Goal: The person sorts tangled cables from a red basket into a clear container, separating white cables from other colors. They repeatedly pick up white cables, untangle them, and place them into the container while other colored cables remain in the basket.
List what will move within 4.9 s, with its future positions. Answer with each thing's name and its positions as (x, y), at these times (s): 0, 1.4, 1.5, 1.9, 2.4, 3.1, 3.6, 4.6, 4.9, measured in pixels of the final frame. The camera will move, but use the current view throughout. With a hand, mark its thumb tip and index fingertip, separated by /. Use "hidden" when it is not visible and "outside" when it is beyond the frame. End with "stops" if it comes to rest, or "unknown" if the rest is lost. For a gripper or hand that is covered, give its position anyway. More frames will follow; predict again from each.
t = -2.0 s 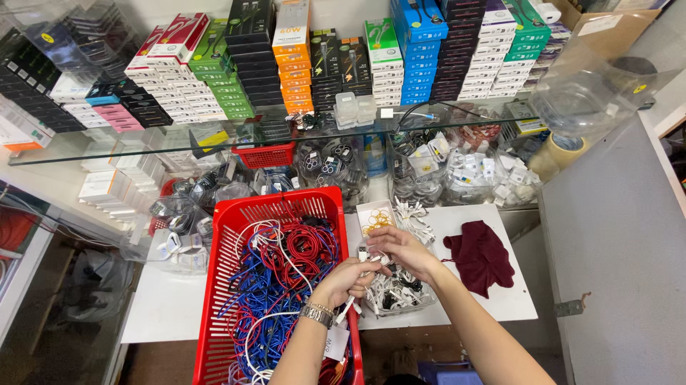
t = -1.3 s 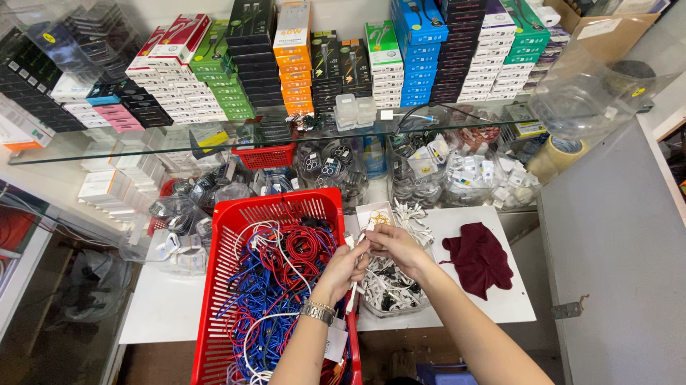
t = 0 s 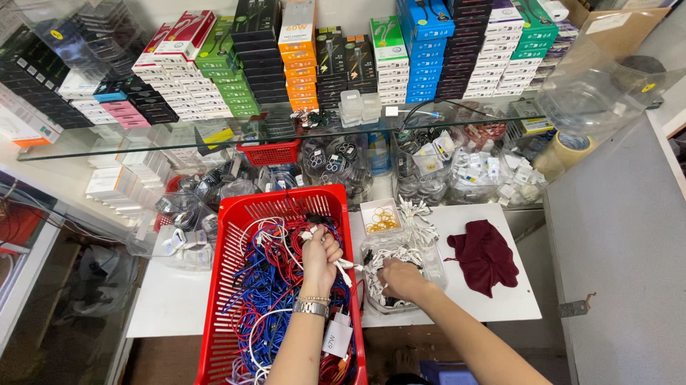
bundle of short white cables: (330, 255) (333, 237) (328, 236) (330, 243) (346, 243) (322, 233) (328, 246) (347, 248) (346, 244)
left hand: (321, 226)/(324, 235) (315, 215)/(327, 216) (315, 213)/(327, 216) (325, 218)/(338, 222) (351, 215)/(358, 229) (309, 214)/(325, 215) (313, 221)/(327, 223) (345, 225)/(361, 223) (351, 226)/(365, 235)
right hand: (384, 293)/(386, 285) (383, 246)/(377, 250) (384, 256)/(383, 258) (371, 245)/(370, 247) (356, 225)/(363, 220) (343, 241)/(342, 242) (400, 252)/(403, 247) (376, 218)/(370, 228) (351, 236)/(348, 247)

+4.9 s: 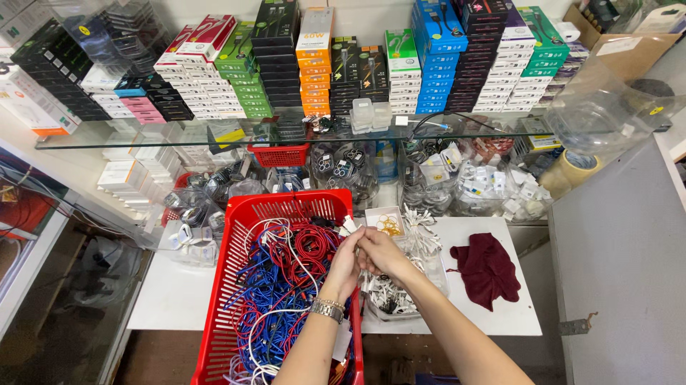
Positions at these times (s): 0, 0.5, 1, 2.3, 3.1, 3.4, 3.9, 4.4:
bundle of short white cables: (353, 244) (344, 238) (330, 251) (356, 250) (331, 244) (333, 246) (358, 238) (351, 246)
left hand: (359, 226)/(372, 236) (328, 209)/(338, 220) (316, 223)/(325, 235) (352, 223)/(368, 235) (323, 219)/(334, 224) (327, 220)/(338, 225) (362, 219)/(373, 231) (342, 218)/(353, 231)
right hand: (358, 236)/(354, 247) (366, 248)/(367, 267) (380, 273)/(381, 272) (368, 236)/(369, 240) (390, 277)/(389, 278) (387, 259)/(391, 257) (363, 235)/(361, 242) (380, 252)/(383, 235)

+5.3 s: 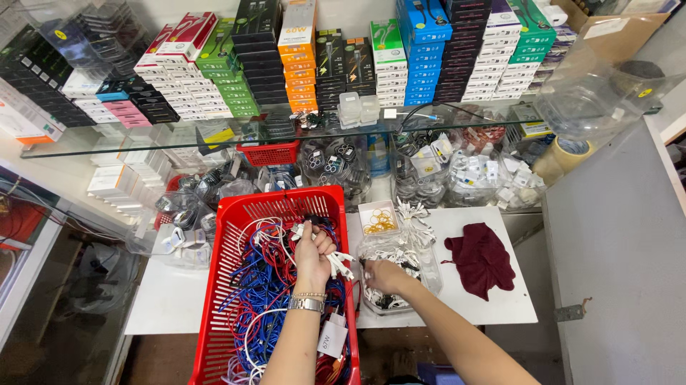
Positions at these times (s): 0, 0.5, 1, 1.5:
bundle of short white cables: (326, 252) (362, 257) (349, 253) (360, 251)
left hand: (306, 222)/(316, 233) (370, 227)/(376, 240) (371, 237)/(369, 240) (359, 224)/(371, 227)
right hand: (367, 284)/(367, 272) (382, 231)/(377, 227) (380, 225)/(380, 234) (368, 242)/(367, 250)

